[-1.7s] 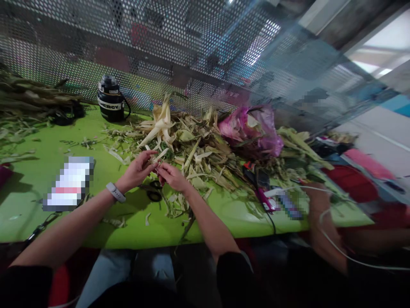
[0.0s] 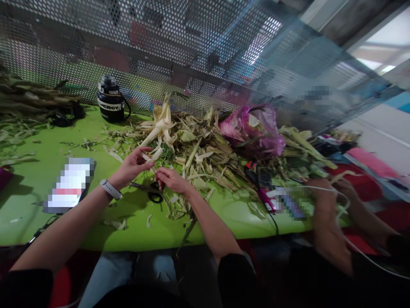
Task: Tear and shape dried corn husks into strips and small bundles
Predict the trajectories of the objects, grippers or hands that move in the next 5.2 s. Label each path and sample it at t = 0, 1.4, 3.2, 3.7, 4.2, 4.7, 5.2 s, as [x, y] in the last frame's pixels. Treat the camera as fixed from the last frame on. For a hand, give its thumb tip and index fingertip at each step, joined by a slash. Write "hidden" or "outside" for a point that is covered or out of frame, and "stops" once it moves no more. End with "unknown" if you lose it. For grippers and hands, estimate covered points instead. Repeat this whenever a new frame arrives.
pale corn husk strip: [154, 157] [159, 176] [157, 170] [153, 166] [152, 165] [159, 162] [155, 162]
left hand: [156, 164]/[154, 151] [166, 177]/[167, 176] unknown
right hand: [154, 175]/[157, 182] [165, 162]/[164, 166] [164, 163]/[166, 172] [161, 169]/[162, 177] [155, 174]/[156, 193] [154, 174]/[157, 184] [151, 181]/[155, 190]

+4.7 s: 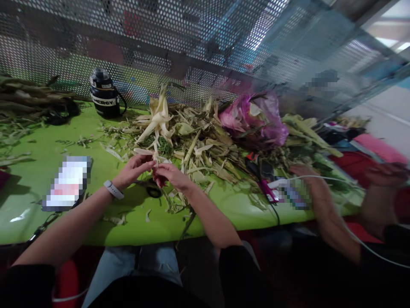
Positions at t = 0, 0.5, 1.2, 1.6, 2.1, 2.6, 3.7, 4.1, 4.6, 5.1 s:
pale corn husk strip: [155, 157] [151, 157] [159, 181] [162, 179] [155, 170] [150, 154] [154, 153] [149, 156] [151, 154] [153, 153]
left hand: [155, 165]/[157, 159] [153, 163]/[151, 156] [163, 176]/[164, 181] [163, 173]/[165, 179] [158, 167]/[158, 174] [150, 156]/[153, 156] [152, 159]/[151, 155] [146, 153]/[145, 152] [139, 146]/[147, 142] [154, 158]/[153, 156]
right hand: [151, 170]/[154, 179] [147, 176]/[152, 185] [156, 162]/[153, 165] [160, 155]/[156, 160] [158, 159]/[162, 169] [166, 149]/[163, 159] [164, 159]/[156, 153] [159, 160]/[155, 158] [164, 153]/[164, 155] [157, 161]/[158, 165]

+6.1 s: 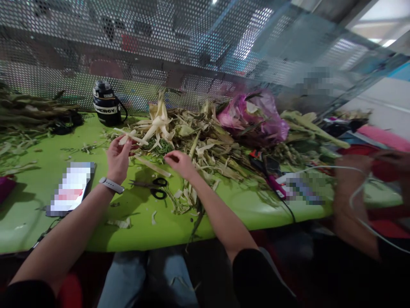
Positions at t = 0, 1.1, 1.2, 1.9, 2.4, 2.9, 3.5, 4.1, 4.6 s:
pale corn husk strip: [129, 137] [156, 157] [154, 155] [159, 160] [159, 161] [156, 162] [142, 146] [145, 143] [130, 144]
left hand: [132, 140]/[129, 139] [157, 156]/[155, 161] [160, 159]/[156, 160] [160, 164]/[156, 165] [162, 166]/[156, 171] [154, 167]/[151, 171] [150, 152]/[149, 155] [149, 149]/[153, 153] [145, 147]/[147, 151]
right hand: [163, 160]/[164, 160] [160, 165]/[161, 149] [159, 166]/[161, 153] [161, 161]/[163, 162] [159, 162]/[165, 165] [163, 160]/[165, 162] [196, 142]/[199, 145] [164, 158]/[161, 159] [162, 166]/[161, 166]

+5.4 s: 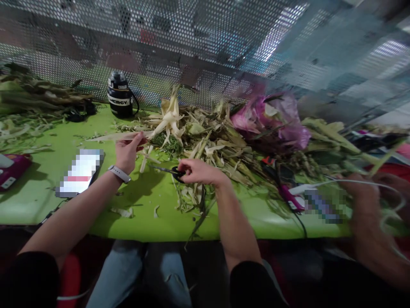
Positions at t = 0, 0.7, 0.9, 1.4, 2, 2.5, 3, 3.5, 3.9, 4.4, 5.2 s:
pale corn husk strip: [122, 137] [134, 147] [136, 148] [135, 148] [156, 136] [163, 151] [157, 156] [155, 142] [158, 143] stops
black-handled scissors: [174, 172] [171, 162] [172, 161] [172, 161] [191, 166] [192, 162] [183, 164] [175, 167] stops
left hand: [144, 133]/[143, 135] [155, 143]/[153, 147] [155, 144]/[152, 147] [154, 142]/[151, 146] [155, 154]/[163, 162] [159, 160]/[164, 175] [162, 146]/[165, 160] [163, 147]/[162, 153] [167, 152]/[166, 158] [168, 158]/[169, 151] [165, 157]/[165, 155]
right hand: [182, 180]/[178, 174] [161, 163]/[171, 163] [162, 163]/[171, 163] [164, 160]/[176, 162] [182, 171]/[184, 168] [183, 166]/[191, 162] [179, 164]/[184, 163] [166, 165]/[161, 159] [165, 163]/[163, 163] [171, 154]/[172, 156] [170, 159]/[169, 155]

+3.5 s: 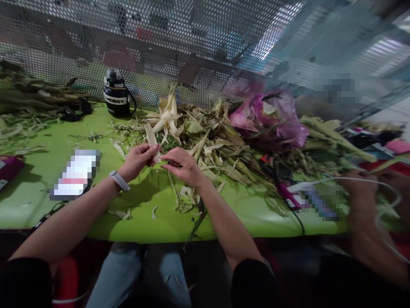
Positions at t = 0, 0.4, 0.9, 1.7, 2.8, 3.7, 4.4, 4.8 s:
pale corn husk strip: [152, 142] [156, 143] [158, 142] [159, 142] [161, 150] [160, 145] [159, 143] [162, 143]
left hand: [161, 147]/[160, 153] [165, 152]/[164, 158] [166, 158]/[168, 151] [163, 157]/[163, 155] [163, 165]/[163, 164] [165, 161]/[165, 159] [163, 158]/[162, 156] [162, 159]/[162, 159]
right hand: [164, 166]/[159, 159] [164, 163]/[161, 163] [169, 154]/[170, 156] [168, 159]/[167, 155] [168, 166]/[167, 163] [167, 157]/[170, 158] [171, 155]/[170, 141] [168, 159]/[167, 159]

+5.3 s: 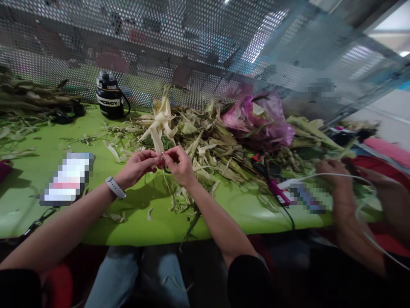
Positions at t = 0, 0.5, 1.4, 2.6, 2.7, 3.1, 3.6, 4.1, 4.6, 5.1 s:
pale corn husk strip: [158, 143] [158, 144] [158, 144] [158, 146] [157, 146] [156, 154] [156, 151] stops
right hand: [162, 156]/[166, 157] [164, 160]/[164, 158] [161, 159]/[160, 157] [160, 157]/[162, 152] [159, 157]/[163, 152] [158, 161]/[161, 152] [157, 160]/[160, 154] [161, 160]/[156, 160] [161, 158]/[160, 158] [162, 158]/[164, 147]

